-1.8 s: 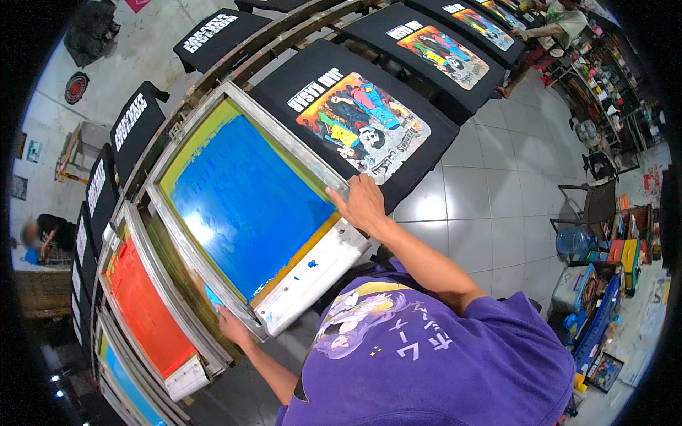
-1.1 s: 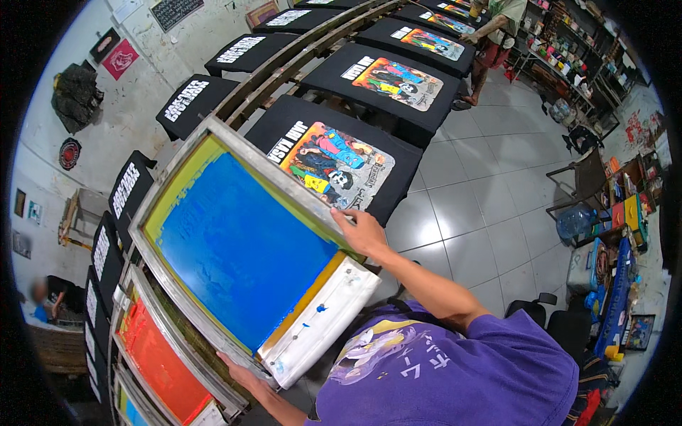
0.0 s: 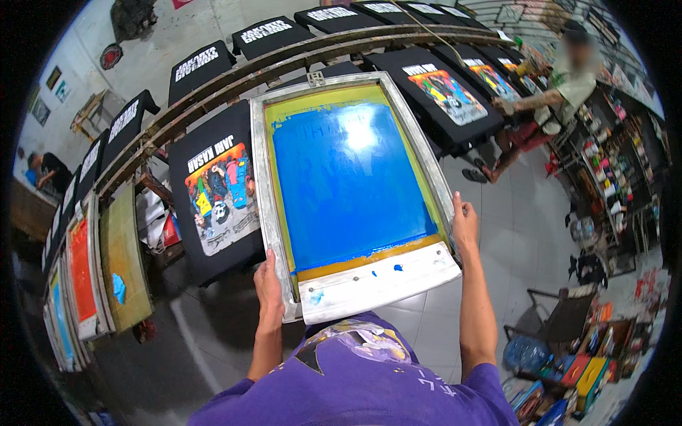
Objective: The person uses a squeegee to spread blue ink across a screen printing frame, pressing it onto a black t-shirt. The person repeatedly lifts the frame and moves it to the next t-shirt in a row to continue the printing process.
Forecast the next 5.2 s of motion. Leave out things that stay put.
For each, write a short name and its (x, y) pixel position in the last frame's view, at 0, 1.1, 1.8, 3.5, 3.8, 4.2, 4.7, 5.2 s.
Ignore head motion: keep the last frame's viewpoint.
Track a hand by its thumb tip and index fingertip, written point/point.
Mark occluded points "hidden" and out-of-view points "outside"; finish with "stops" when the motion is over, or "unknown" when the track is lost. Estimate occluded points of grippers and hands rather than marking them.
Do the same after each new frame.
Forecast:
screen printing frame with blue ink: (350, 190) (341, 149) (337, 149) (348, 140) stops
metal squeegee with orange blade: (377, 280) (397, 192) (397, 180) stops
left hand: (269, 252)/(283, 257) (299, 197)/(301, 208) (292, 199)/(287, 204) (358, 213)/(361, 189) (354, 210)/(358, 188) (356, 210)/(359, 191) stops
right hand: (457, 193)/(454, 208) (433, 121)/(434, 136) (434, 188)/(432, 172) (443, 164)/(435, 160) (441, 159)/(434, 157) (441, 163)/(435, 159) stops

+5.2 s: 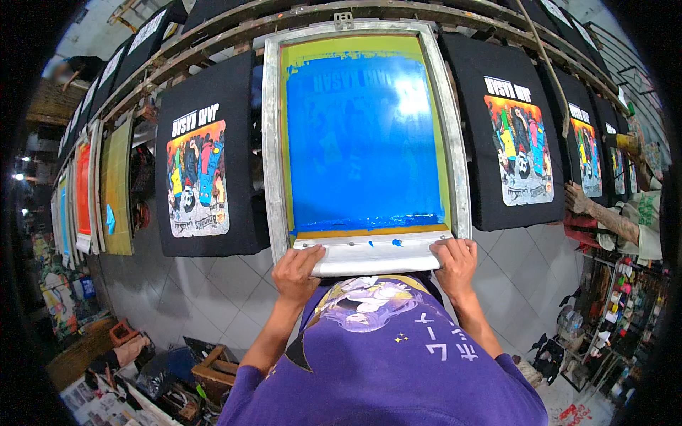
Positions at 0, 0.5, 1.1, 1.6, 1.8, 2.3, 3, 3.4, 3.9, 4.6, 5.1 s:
screen printing frame with blue ink: (364, 142) (364, 142) (364, 142) (364, 142) (364, 142) (364, 142) (366, 140) (365, 141) (331, 135) (219, 276) (233, 315)
metal squeegee with orange blade: (373, 252) (373, 255) (370, 216) (360, 63) (356, 57) (373, 257) (373, 252) (376, 252) (357, 274) (306, 353) (327, 376)
left hand: (314, 267)/(323, 248) (315, 269)/(323, 252) (307, 232)/(318, 212) (313, 81)/(300, 67) (311, 76)/(295, 56) (312, 277)/(324, 254) (271, 238)/(278, 251) (258, 192)/(276, 212) (216, 226)/(231, 225) (198, 381)/(200, 372) (231, 408)/(234, 397)
right hand: (441, 255)/(436, 250) (439, 259)/(435, 253) (435, 220)/(434, 216) (419, 71)/(416, 60) (425, 70)/(423, 52) (437, 260)/(428, 247) (467, 212)/(466, 212) (479, 163)/(470, 170) (456, 154)/(457, 156) (268, 253)/(289, 221) (285, 309)/(295, 267)

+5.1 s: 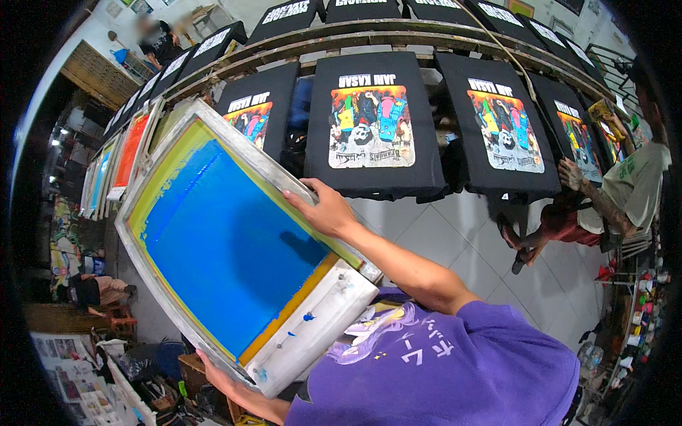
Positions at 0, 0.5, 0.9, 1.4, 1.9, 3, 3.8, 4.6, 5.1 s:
screen printing frame with blue ink: (237, 243) (255, 290) (241, 304) (218, 337) (222, 313) (331, 150) (374, 130) (381, 130) (382, 127)
metal squeegee with orange blade: (311, 324) (330, 370) (318, 384) (292, 402) (280, 390) (356, 241) (375, 193) (371, 189) (371, 189)
left hand: (196, 349)/(206, 349) (217, 388)/(223, 381) (211, 396)/(216, 390) (205, 413)/(211, 407) (191, 389)/(197, 383) (242, 201)/(245, 203) (298, 152)/(290, 155) (302, 118)/(300, 128) (303, 116)/(301, 129)
right hand: (287, 196)/(304, 184) (323, 260)/(339, 248) (302, 288)/(321, 265) (258, 325)/(274, 307) (268, 308)/(287, 292) (426, 138)/(428, 147) (451, 128)/(454, 138) (442, 104)/(459, 105) (438, 104)/(455, 103)

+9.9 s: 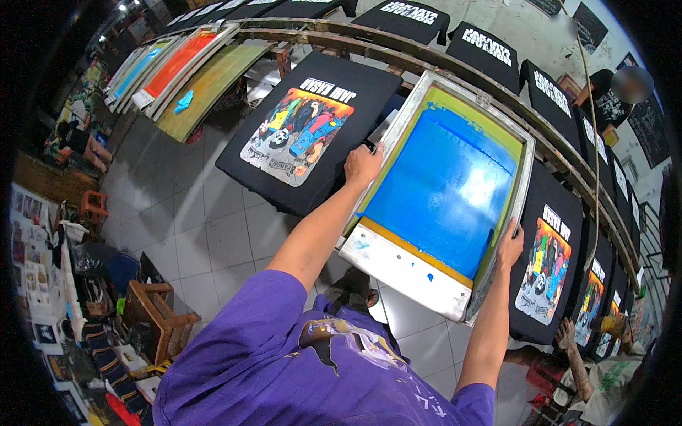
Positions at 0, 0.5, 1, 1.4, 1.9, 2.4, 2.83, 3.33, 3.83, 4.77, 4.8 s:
left hand: (381, 144)/(368, 156) (378, 146)/(364, 155) (376, 144)/(362, 155) (375, 142)/(360, 155) stops

